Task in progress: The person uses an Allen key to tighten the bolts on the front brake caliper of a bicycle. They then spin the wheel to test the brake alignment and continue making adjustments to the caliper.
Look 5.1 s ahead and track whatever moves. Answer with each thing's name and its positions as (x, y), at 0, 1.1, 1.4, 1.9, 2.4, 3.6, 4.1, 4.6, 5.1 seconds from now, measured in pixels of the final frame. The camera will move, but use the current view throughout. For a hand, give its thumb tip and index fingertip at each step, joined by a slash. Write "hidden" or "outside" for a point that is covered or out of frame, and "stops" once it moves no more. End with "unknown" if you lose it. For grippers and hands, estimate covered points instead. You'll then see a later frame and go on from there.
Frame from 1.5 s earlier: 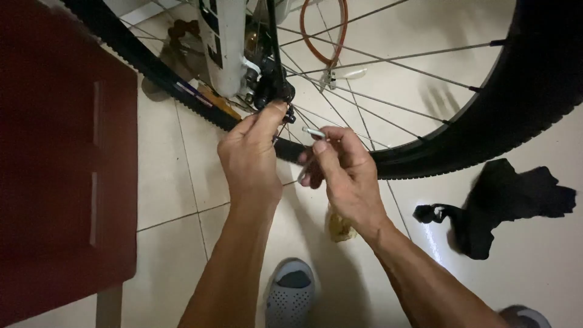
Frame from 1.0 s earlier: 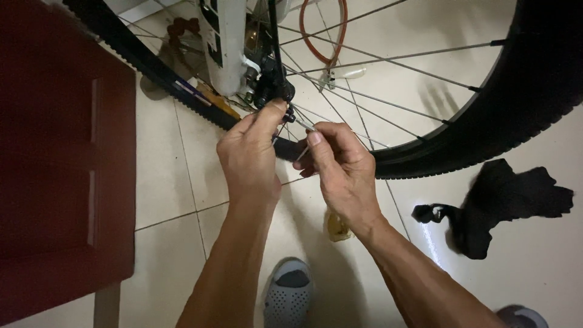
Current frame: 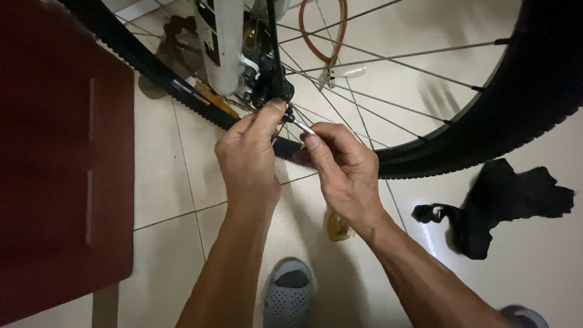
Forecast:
silver Z-shaped Allen key: (307, 144) (299, 151) (291, 177) (298, 169) (297, 152) (299, 169) (294, 170) (289, 162) (293, 169)
left hand: (293, 99)/(288, 113) (291, 100)/(287, 114) (286, 108)/(284, 123) (278, 109)/(276, 126) (283, 105)/(282, 125) (284, 112)/(283, 127) (283, 113)/(282, 126) (288, 105)/(284, 120) (287, 110)/(286, 125)
right hand: (308, 137)/(302, 135) (304, 130)/(297, 129) (303, 128)/(300, 137) (300, 127)/(290, 139) (302, 133)/(296, 139) (304, 128)/(292, 143) (305, 131)/(292, 145) (299, 128)/(287, 137) (300, 124)/(294, 147)

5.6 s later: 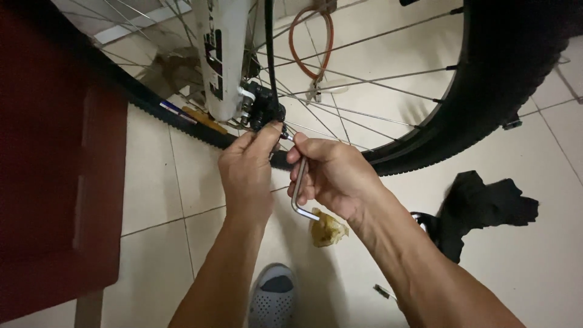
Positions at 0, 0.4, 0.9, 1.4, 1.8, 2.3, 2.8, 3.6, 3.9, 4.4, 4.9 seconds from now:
silver Z-shaped Allen key: (300, 178) (288, 180) (294, 171) (288, 172) (291, 177) (294, 176) (295, 179) (296, 179) (298, 178) (301, 180) (295, 178)
left hand: (282, 124)/(282, 140) (291, 123)/(291, 141) (287, 122)/(287, 139) (288, 123)/(289, 139) (284, 123)/(284, 141) (280, 132)/(291, 133) (290, 136)/(300, 145) (291, 131)/(301, 131) (298, 126)/(309, 124) (280, 132)/(303, 131) (287, 120)/(290, 131)
right hand: (298, 137)/(289, 159) (301, 139)/(289, 157) (301, 139)/(291, 150) (295, 136)/(285, 151) (297, 137)/(292, 160) (300, 132)/(295, 154) (299, 132)/(295, 154) (301, 134)/(297, 157) (301, 132)/(302, 153) (301, 133)/(300, 157) (304, 135)/(296, 154)

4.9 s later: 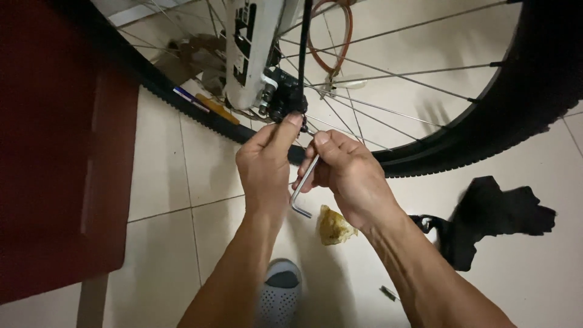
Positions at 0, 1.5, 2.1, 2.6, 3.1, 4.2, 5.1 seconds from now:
silver Z-shaped Allen key: (305, 177) (309, 153) (306, 162) (308, 170) (314, 167) hidden hidden
bicycle front wheel with white fork: (264, 60) (264, 60) (264, 60) (264, 60) (249, 62) (166, 153) (136, 179)
left hand: (301, 116)/(302, 128) (307, 113)/(306, 125) (303, 116)/(304, 126) (286, 135)/(280, 140) (299, 27)/outside (405, 155)/(327, 150) unknown
right hand: (317, 132)/(307, 151) (314, 138)/(309, 141) (314, 134)/(305, 141) (317, 135)/(308, 148) (323, 138)/(317, 151) outside/(402, 281) unknown

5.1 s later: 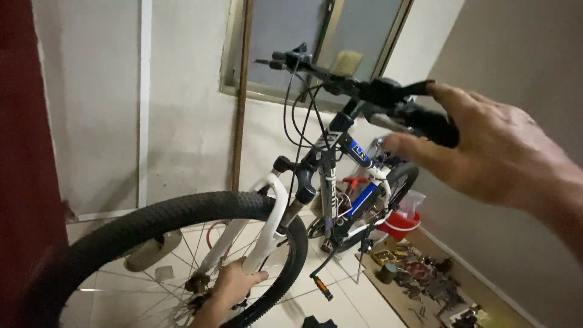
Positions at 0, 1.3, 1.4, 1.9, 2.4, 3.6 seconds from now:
silver brake lever: (390, 125) (445, 162) (448, 162) (436, 155) stops
right hand: (392, 140)/(422, 89) (449, 191)/(464, 167) (455, 188)/(464, 153) (443, 188)/(468, 176) (447, 181)/(464, 158) (444, 190)/(466, 175)

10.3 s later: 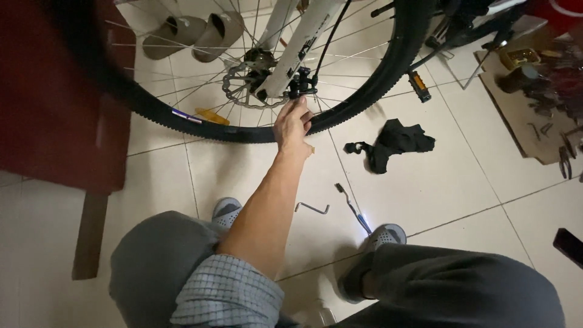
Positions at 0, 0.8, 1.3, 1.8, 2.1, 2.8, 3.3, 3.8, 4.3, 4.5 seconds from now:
bicycle front wheel with white fork: (259, 66) (262, 67) (267, 66) (274, 61) (277, 58) (278, 51) (285, 49) (309, 42) (315, 45) (312, 45)
left hand: (305, 98)/(301, 99) (300, 95)/(299, 100) (292, 90)/(281, 95) (310, 71)/(281, 57) (307, 69)/(284, 55) (295, 58)/(278, 46) (288, 41)/(278, 42) (278, 19)/(263, 29) (288, 12)/(257, 12) (281, 32)/(255, 20)

